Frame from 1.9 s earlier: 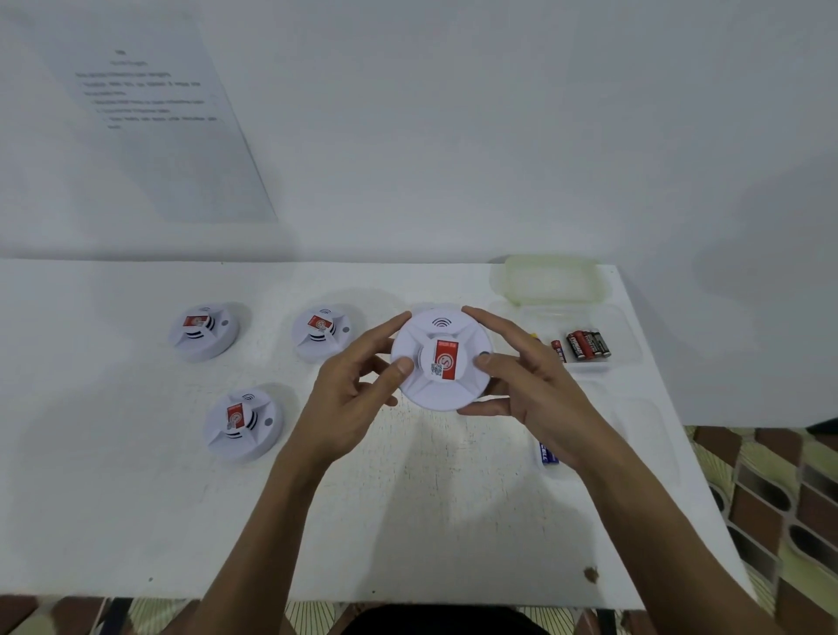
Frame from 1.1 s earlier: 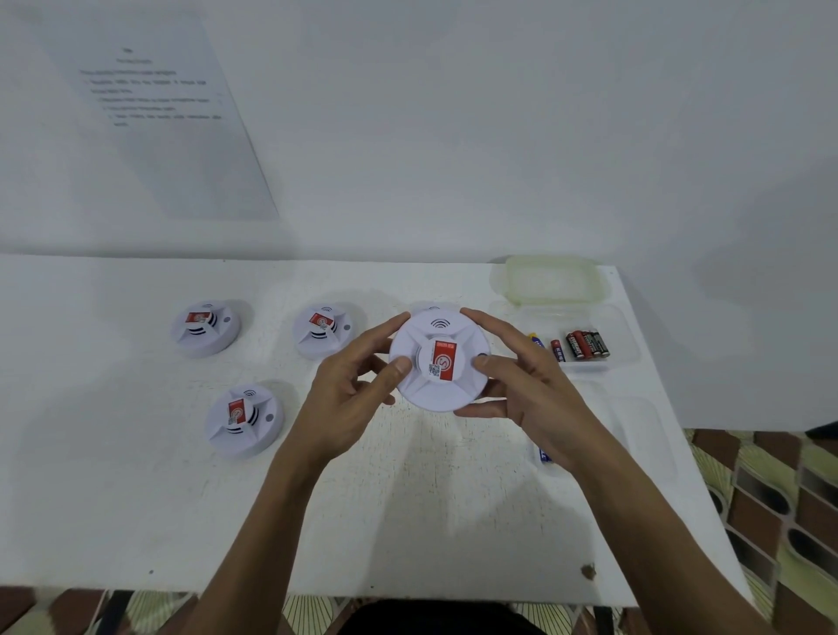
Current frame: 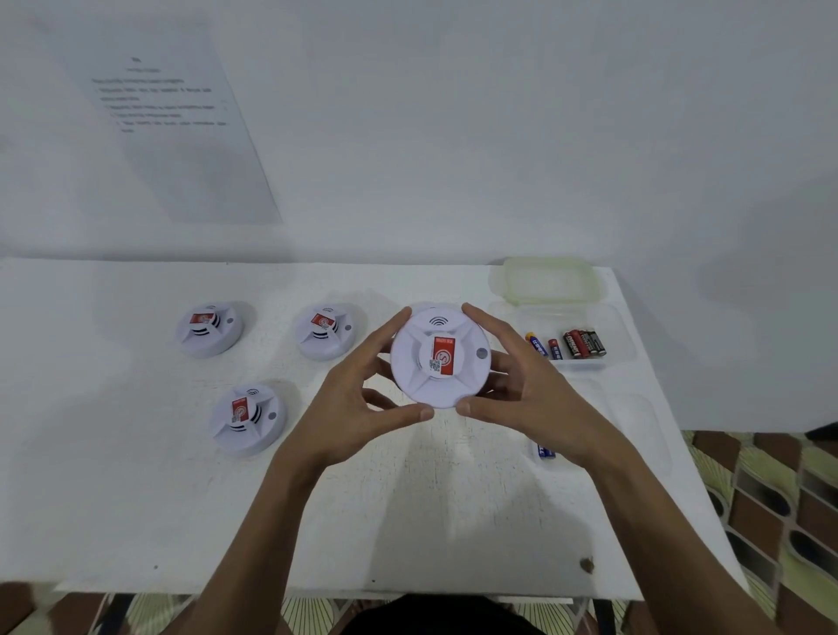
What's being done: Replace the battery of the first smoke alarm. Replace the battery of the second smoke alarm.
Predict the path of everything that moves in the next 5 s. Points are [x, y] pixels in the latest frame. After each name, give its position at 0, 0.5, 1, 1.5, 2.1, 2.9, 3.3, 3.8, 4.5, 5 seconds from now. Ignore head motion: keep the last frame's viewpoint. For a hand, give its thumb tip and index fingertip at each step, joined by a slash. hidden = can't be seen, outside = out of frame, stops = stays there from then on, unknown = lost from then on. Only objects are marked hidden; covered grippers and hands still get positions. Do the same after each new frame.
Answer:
white round smoke alarm: [441, 356] [441, 359] [439, 365] [439, 368] [437, 370] [430, 377] [415, 397] [413, 420] [415, 426] [415, 431]
left hand: [434, 407]/[408, 309] [434, 409]/[409, 312] [431, 413]/[408, 318] [429, 415]/[407, 320] [427, 417]/[406, 323] [423, 422]/[404, 331] [408, 429]/[393, 356] [405, 452]/[395, 392] [302, 430]/[298, 381] [254, 460]/[251, 378]
right hand: [457, 406]/[463, 307] [456, 411]/[465, 314] [454, 416]/[461, 319] [453, 419]/[459, 322] [451, 420]/[458, 323] [439, 427]/[448, 335] [422, 435]/[432, 357] [420, 450]/[427, 387] [340, 394]/[329, 378] [292, 411]/[281, 401]

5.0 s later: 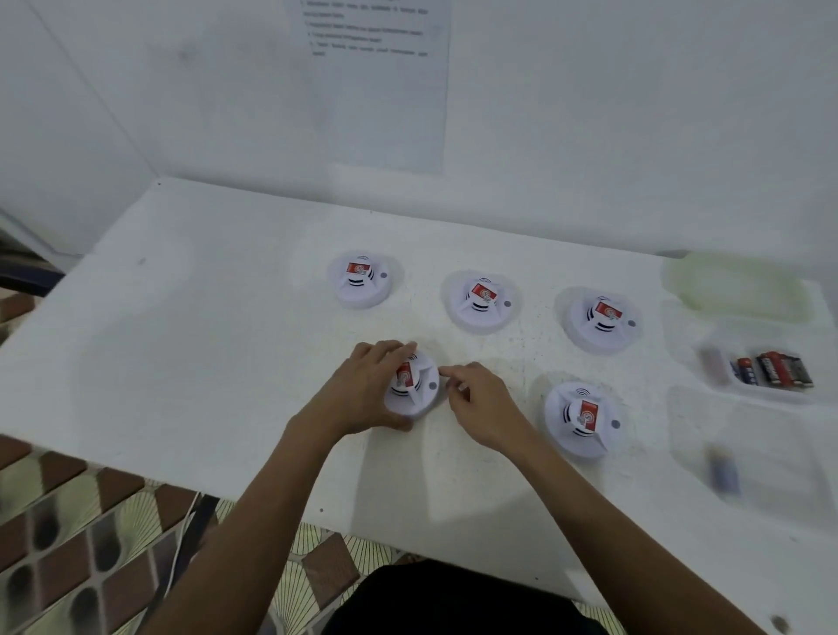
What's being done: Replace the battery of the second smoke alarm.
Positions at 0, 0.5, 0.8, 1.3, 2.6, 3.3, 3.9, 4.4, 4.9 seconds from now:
white round smoke alarm: [407, 382] [499, 376] [627, 394] [766, 429] [724, 389] [678, 388] [663, 408] [666, 416] [711, 412]
white mounting plate: hidden hidden [673, 401] [822, 440] [779, 402] outside [693, 533] [662, 515] [672, 519]
black AA battery: hidden hidden hidden hidden hidden [723, 432] [718, 460] [712, 464] [767, 467]
black AA battery: hidden hidden hidden hidden hidden [714, 412] [703, 438] [702, 444] [754, 444]
left hand: [414, 427]/[413, 342] [521, 433]/[515, 321] [666, 465]/[655, 336] outside/[795, 360] [816, 438]/[726, 327] [730, 447]/[720, 343] [717, 483]/[705, 363] [716, 494]/[692, 369] [773, 476]/[760, 355]
right hand: [454, 385]/[438, 370] [550, 381]/[535, 349] [675, 408]/[677, 373] [797, 472]/[836, 403] [735, 426]/[796, 360] outside [701, 521]/[692, 524] [682, 499]/[685, 508] [769, 453]/[779, 451]

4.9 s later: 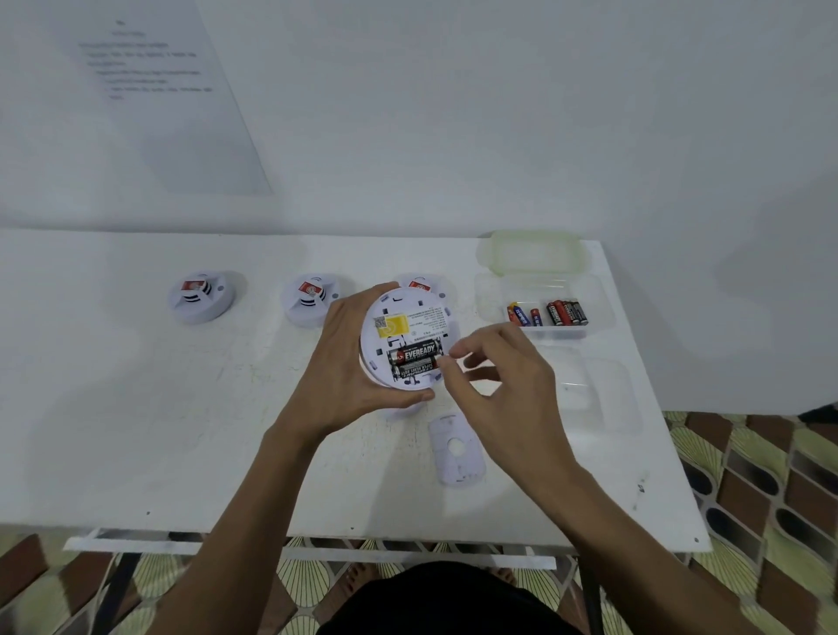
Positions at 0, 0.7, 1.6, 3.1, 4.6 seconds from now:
white round smoke alarm: [409, 339] [417, 322] [458, 316] [458, 337] [469, 331]
black AA battery: [416, 367] [428, 350] [518, 318] [539, 403] [539, 403]
black AA battery: [415, 352] [425, 335] [463, 327] [466, 351] [545, 333]
left hand: [432, 374]/[408, 283] [435, 353]/[415, 271] [485, 350]/[460, 273] [488, 365]/[455, 291] [491, 375]/[459, 286]
right hand: [445, 360]/[451, 357] [434, 339]/[451, 338] [525, 316]/[539, 310] [466, 348]/[449, 348] [547, 332]/[559, 322]

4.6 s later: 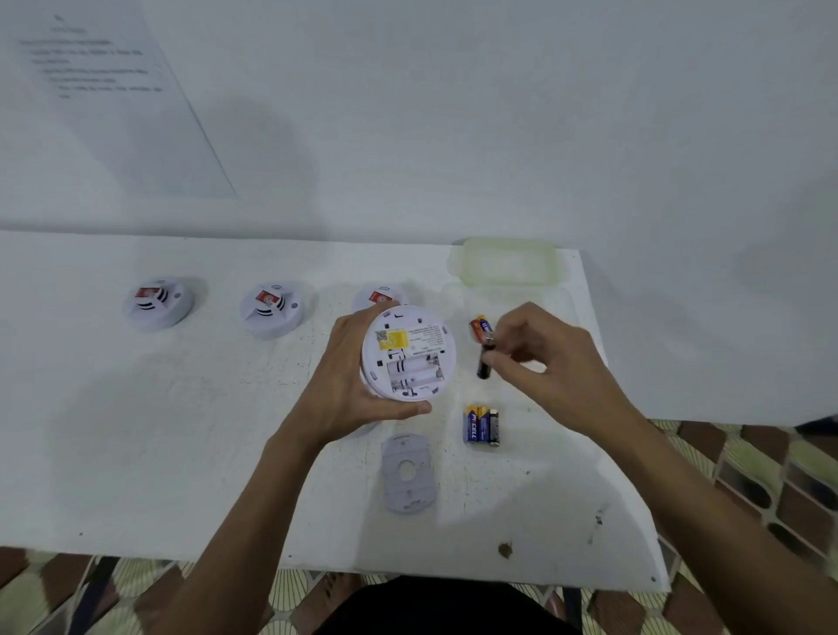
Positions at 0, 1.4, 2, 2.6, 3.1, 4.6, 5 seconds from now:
white round smoke alarm: [407, 354] [398, 334] [391, 332] [381, 332] [380, 337] [373, 326] [375, 327]
black AA battery: [486, 359] [502, 422] stops
blue and yellow AA battery: [486, 326] [484, 325] [461, 300] [392, 337] [391, 353] [378, 336] [382, 337]
red AA battery: [477, 330] [477, 330] [477, 330] hidden hidden [456, 296] [398, 342]
left hand: [428, 402]/[400, 304] [423, 373]/[398, 281] [422, 375]/[395, 280] [406, 365]/[384, 277] [403, 377]/[381, 285] [396, 365]/[370, 279] [394, 357]/[369, 282]
right hand: [488, 358]/[499, 348] [487, 325]/[476, 313] [464, 302]/[462, 281] [403, 336]/[382, 322] [408, 350]/[372, 347] [457, 293]/[460, 277] [400, 341]/[409, 325]

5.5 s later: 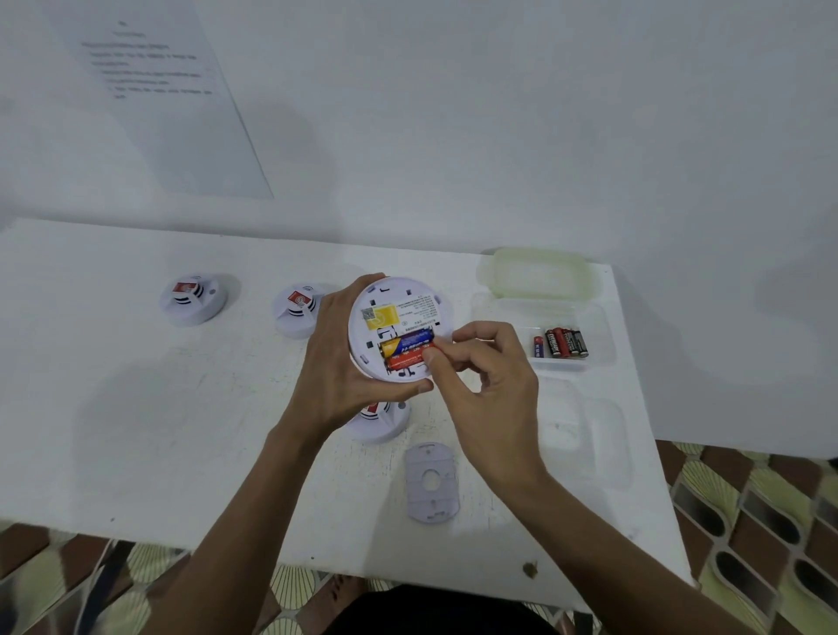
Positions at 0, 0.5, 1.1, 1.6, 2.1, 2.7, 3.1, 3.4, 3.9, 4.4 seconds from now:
white round smoke alarm: [398, 330] [382, 327] [355, 356] [351, 375] [355, 376] [373, 363] [370, 356] stops
white mounting plate: [431, 482] [431, 482] [421, 483] [419, 457] [411, 383] [373, 364] [376, 355] [376, 356] [367, 348] [389, 349]
blue and yellow AA battery: [407, 342] [393, 337] [362, 366] [357, 385] [361, 388] hidden hidden hidden hidden hidden
red AA battery: [411, 356] [397, 352] [365, 381] [360, 401] [365, 404] hidden hidden hidden hidden hidden
left hand: [410, 357]/[389, 279] [406, 364]/[372, 271] [378, 399]/[352, 308] [363, 417]/[344, 326] [370, 415]/[350, 318] [392, 405]/[373, 309] [383, 385]/[366, 299] [360, 405]/[347, 323] [387, 370]/[363, 284] [401, 388]/[365, 294]
right hand: [432, 353]/[433, 341] [442, 344]/[427, 327] [399, 467]/[441, 442] [417, 458]/[426, 450] [395, 380]/[431, 371] [343, 376]/[375, 344] [355, 367]/[374, 330] [353, 367]/[375, 325] [368, 338]/[383, 328] [423, 337]/[396, 332]

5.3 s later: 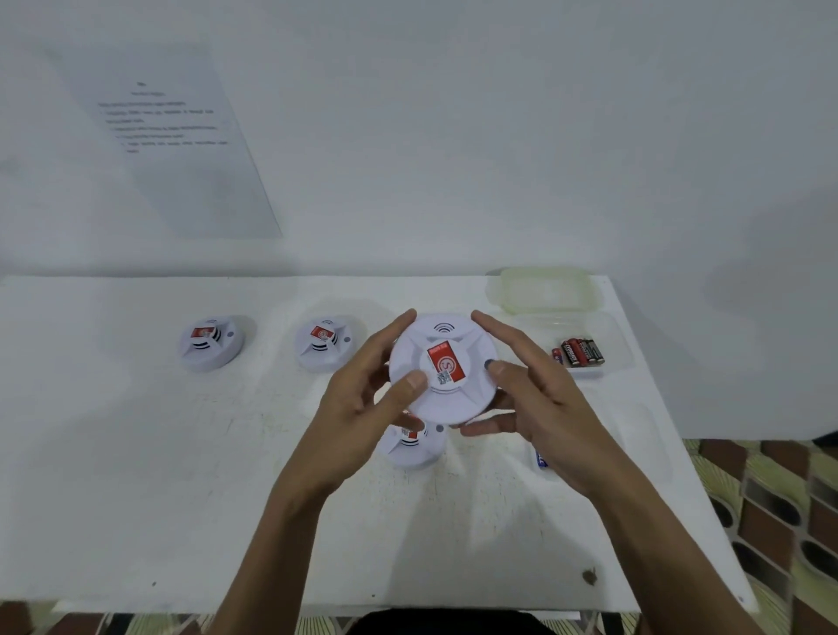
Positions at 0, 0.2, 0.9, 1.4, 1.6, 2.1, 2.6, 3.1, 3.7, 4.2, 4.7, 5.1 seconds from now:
white round smoke alarm: [444, 368] [454, 371] [469, 380] [464, 382] [465, 382] [469, 383] [467, 384] [466, 384] [464, 387] [463, 391] [458, 396] [451, 394]
left hand: [425, 369]/[414, 313] [428, 375]/[426, 318] [444, 386]/[440, 327] [442, 386]/[438, 329] [443, 385]/[438, 327] [465, 434]/[442, 326] [463, 433]/[441, 331] [461, 432]/[441, 330] [459, 435]/[440, 333] [457, 436]/[435, 335] [451, 442]/[430, 342] [446, 443]/[424, 341]
right hand: [493, 363]/[473, 315] [501, 370]/[481, 322] [512, 375]/[494, 334] [506, 380]/[488, 336] [508, 380]/[489, 337] [486, 442]/[489, 321] [488, 443]/[486, 329] [485, 440]/[485, 330] [484, 443]/[486, 334] [481, 445]/[482, 337] [478, 451]/[479, 340] [467, 451]/[470, 339]

